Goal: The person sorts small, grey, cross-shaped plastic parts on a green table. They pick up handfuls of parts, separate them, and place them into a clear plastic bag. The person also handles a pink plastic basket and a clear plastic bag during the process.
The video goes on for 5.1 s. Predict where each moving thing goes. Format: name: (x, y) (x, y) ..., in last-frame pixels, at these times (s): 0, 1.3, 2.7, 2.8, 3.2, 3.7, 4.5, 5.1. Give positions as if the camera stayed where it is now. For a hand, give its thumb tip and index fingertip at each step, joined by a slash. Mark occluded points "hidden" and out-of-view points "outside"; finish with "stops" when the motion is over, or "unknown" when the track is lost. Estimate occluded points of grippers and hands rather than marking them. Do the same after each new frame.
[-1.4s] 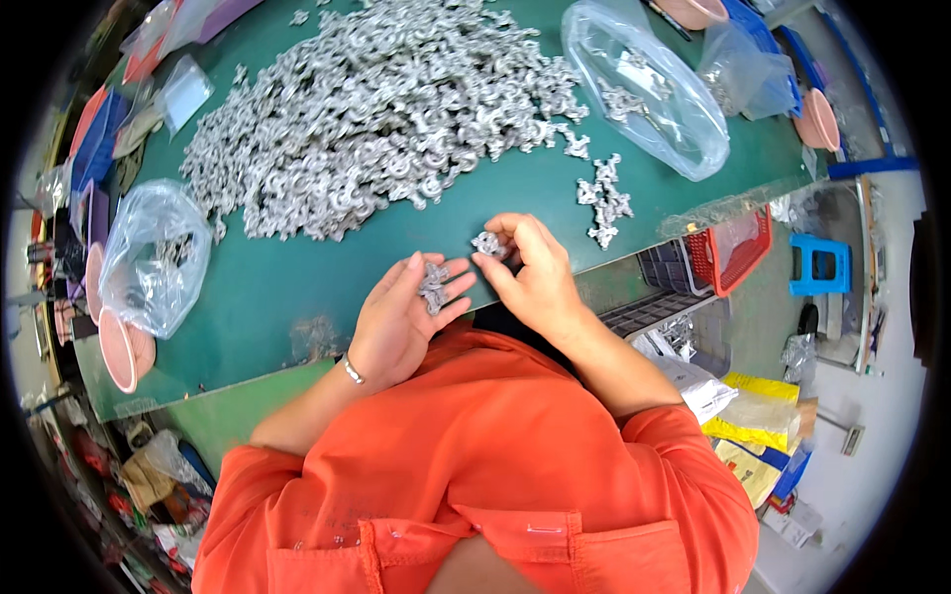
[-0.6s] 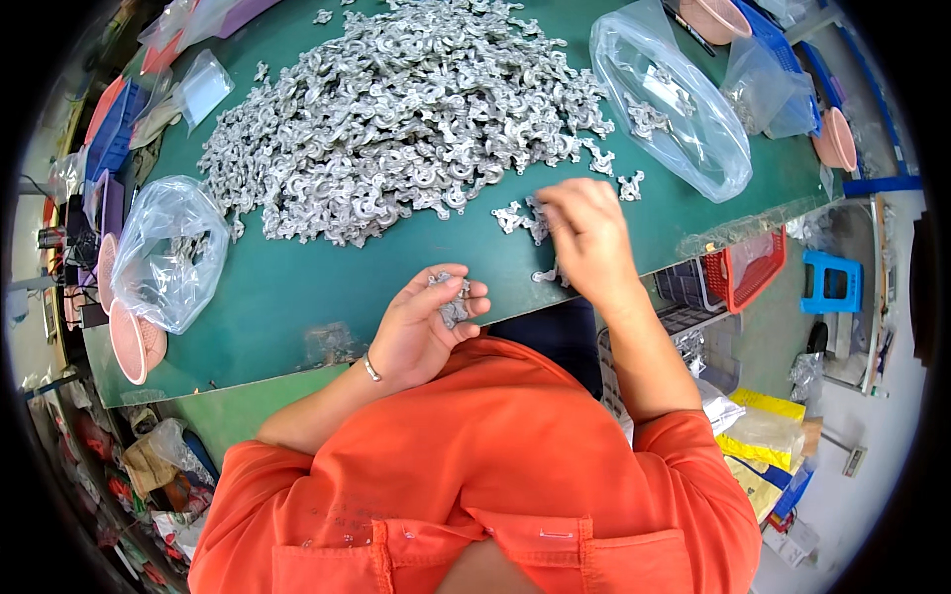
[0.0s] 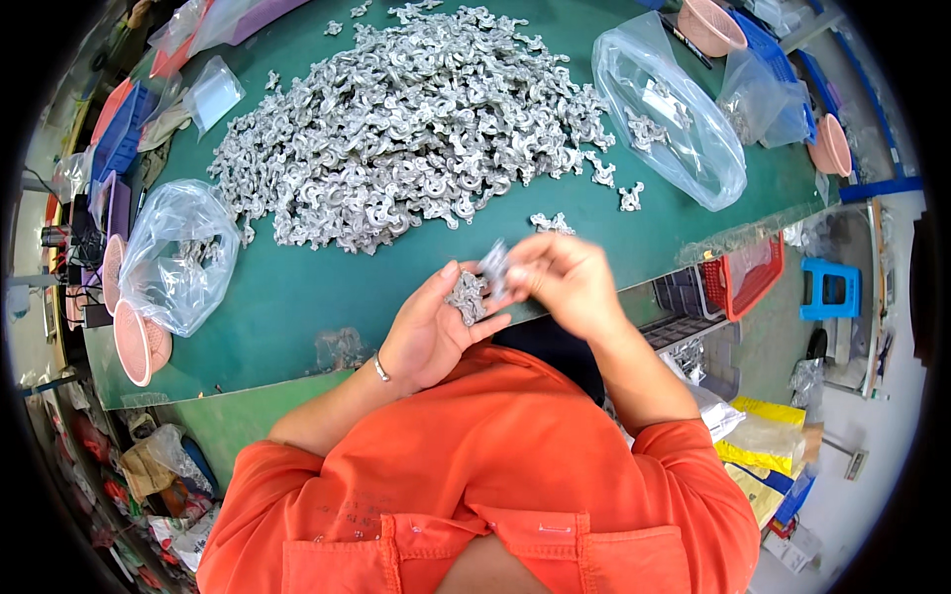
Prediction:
grey cross-shaped part: (551, 224) (551, 224) (551, 224) (551, 224) (551, 224) (551, 224) (551, 224) (494, 277)
grey cross-shaped part: (556, 282) (556, 282) (556, 282) (559, 279) (566, 289) (546, 282) (479, 285) hidden
grey cross-shaped part: hidden (594, 247) (490, 283) (479, 288) hidden hidden hidden hidden
left hand: (462, 270)/(480, 266) (460, 295)/(466, 292) (476, 302)/(484, 280) (473, 306)/(476, 279) (434, 298)/(455, 276) (455, 278)/(474, 255) (459, 288)/(468, 271) (457, 285)/(469, 265)
right hand: (512, 271)/(513, 263) (593, 256)/(601, 235) (594, 255)/(596, 247) (574, 280)/(574, 264) (607, 280)/(604, 263) (541, 298)/(554, 279) (597, 227)/(587, 214) (493, 309)/(498, 277)

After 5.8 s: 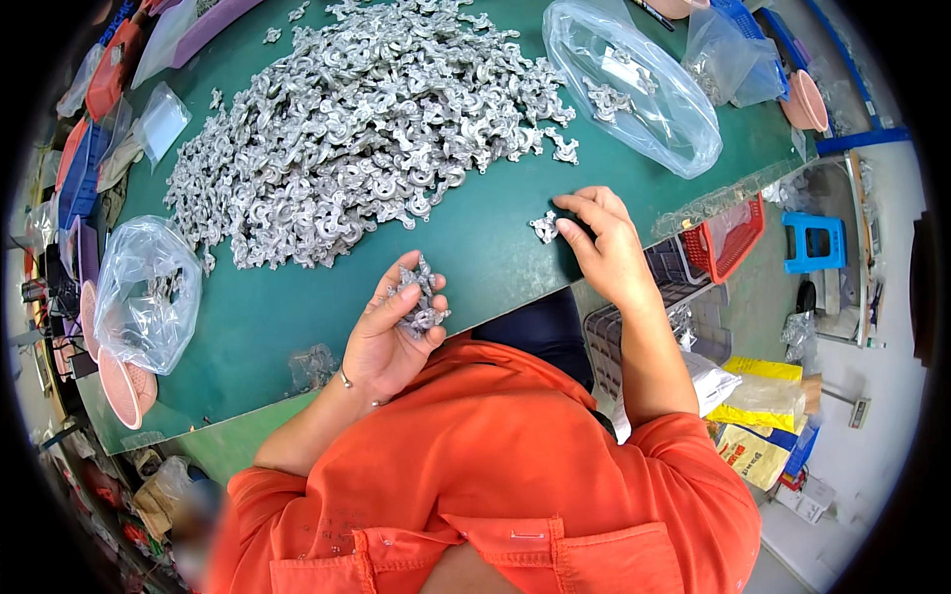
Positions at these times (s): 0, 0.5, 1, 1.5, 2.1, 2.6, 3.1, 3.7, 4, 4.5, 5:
bunch of grey cross-shaped parts: (419, 297) (419, 296) (418, 284) (416, 286) (417, 285) (431, 276) (147, 299) (153, 311) stops
grey cross-shaped part: (544, 227) (542, 234) (542, 234) (542, 234) (542, 234) (542, 234) (483, 248) (325, 339) hidden hidden hidden
grey cross-shaped part: (565, 148) (565, 148) (563, 147) (582, 193) (582, 193) (442, 282) hidden hidden hidden hidden hidden
grey cross-shaped part: hidden hidden hidden hidden hidden hidden hidden hidden hidden (431, 258) (464, 239)
left hand: (407, 286)/(414, 256) (409, 287)/(414, 254) (428, 301)/(421, 251) (423, 299)/(417, 251) (421, 299)/(415, 250) (415, 274)/(418, 241) (127, 306)/(131, 282) (352, 296)/(357, 275) (143, 292)/(127, 285) (395, 311)/(393, 293) (437, 291)/(443, 268)
right hand: (566, 224)/(563, 202) (587, 206)/(582, 197) (572, 160)/(581, 141) (618, 203)/(605, 187) (610, 199)/(611, 183) (557, 217)/(553, 208) (504, 256)/(504, 226) (423, 296)/(407, 283) (352, 260)/(322, 239) (471, 274)/(444, 262) (483, 253)/(477, 223)

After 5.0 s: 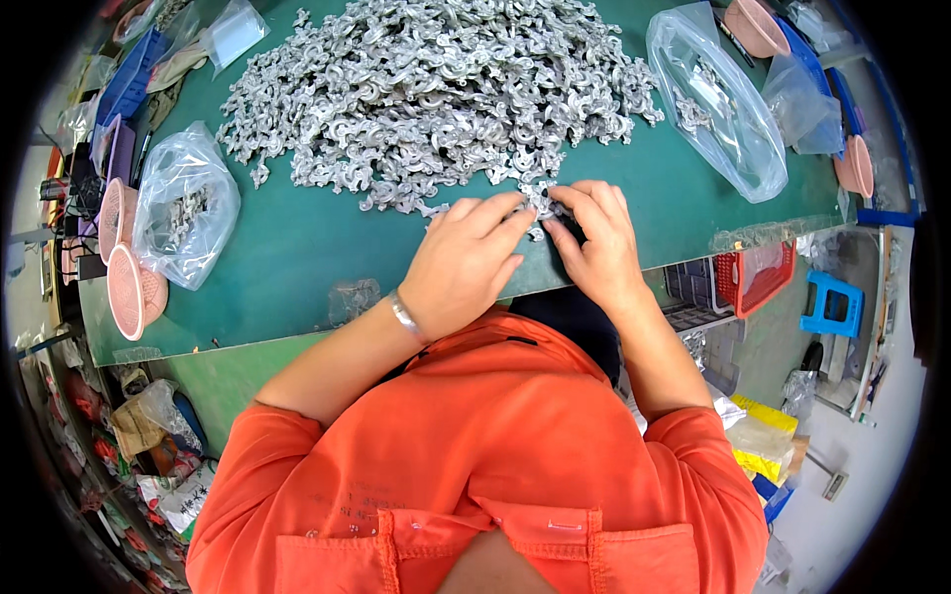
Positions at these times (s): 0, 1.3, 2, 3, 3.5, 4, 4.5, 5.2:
grey cross-shaped part: (538, 208) (591, 214) (602, 213) (500, 297) (495, 293) (475, 310) (469, 304) (471, 303)
grey cross-shaped part: hidden (544, 209) (544, 209) (544, 209) (541, 210) (486, 303) (475, 301) (477, 298)
grey cross-shaped part: hidden (489, 217) (489, 217) (489, 217) (489, 217) (490, 218) (523, 218) (590, 180)
left hand: (507, 251)/(521, 229) (512, 272)/(522, 267) (529, 266)/(546, 249) (511, 273)/(532, 274) (506, 270)/(525, 271) (483, 271)/(503, 277) (478, 269)/(494, 275) (477, 266)/(490, 271)
right hand: (556, 225)/(559, 194) (635, 213)/(631, 202) (600, 225)/(612, 212) (569, 226)/(567, 215) (553, 210)/(561, 190) (509, 223)/(511, 210) (578, 212)/(575, 204) (597, 186)/(615, 171)

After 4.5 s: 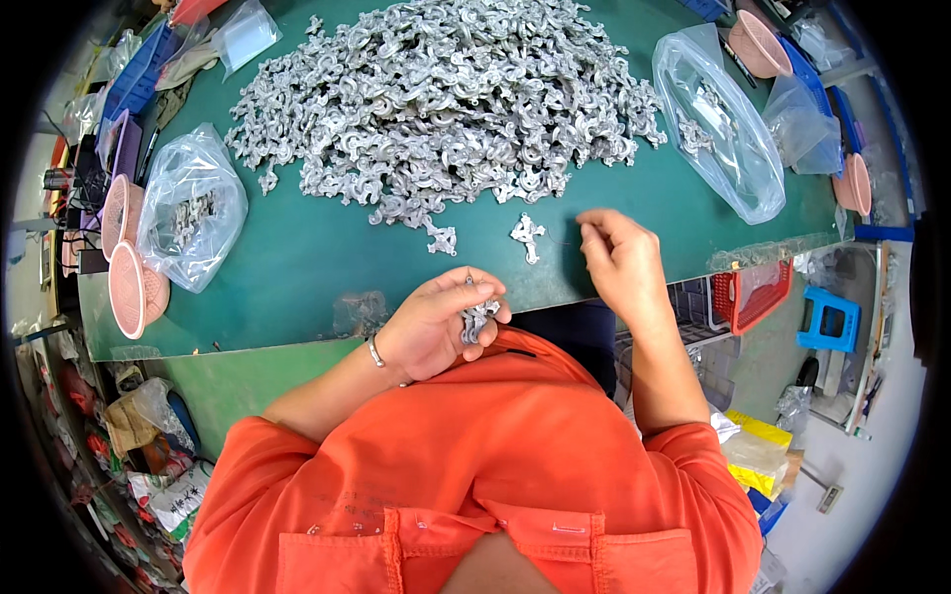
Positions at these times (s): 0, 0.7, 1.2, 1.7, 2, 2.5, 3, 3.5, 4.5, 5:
grey cross-shaped part: (528, 235) (593, 199) hidden hidden hidden hidden hidden hidden hidden hidden
grey cross-shaped part: hidden hidden (546, 189) (562, 227) (559, 230) (559, 228) (482, 294) (488, 296) (495, 291) (496, 290)
grey cross-shaped part: hidden hidden hidden hidden hidden hidden (559, 183) (577, 211) (593, 215) (603, 200)
grey cross-shaped part: hidden hidden hidden hidden hidden hidden (545, 203) (555, 246) (555, 246) (562, 240)
left hand: (483, 283)/(498, 290) (482, 280)/(495, 286) (483, 280)/(498, 287) (484, 279)/(499, 286) (484, 280)/(499, 286) (486, 271)/(505, 269) (484, 287)/(488, 284) (489, 286)/(493, 286) (486, 280)/(504, 272) (484, 280)/(502, 271)
right hand: (582, 231)/(578, 222) (600, 206)/(618, 191) (551, 210)/(562, 189) (585, 234)/(587, 217) (581, 238)/(580, 221) (560, 240)/(564, 228) (565, 224)/(563, 208) (586, 222)/(593, 204) (597, 219)/(602, 212) (582, 249)/(565, 240)

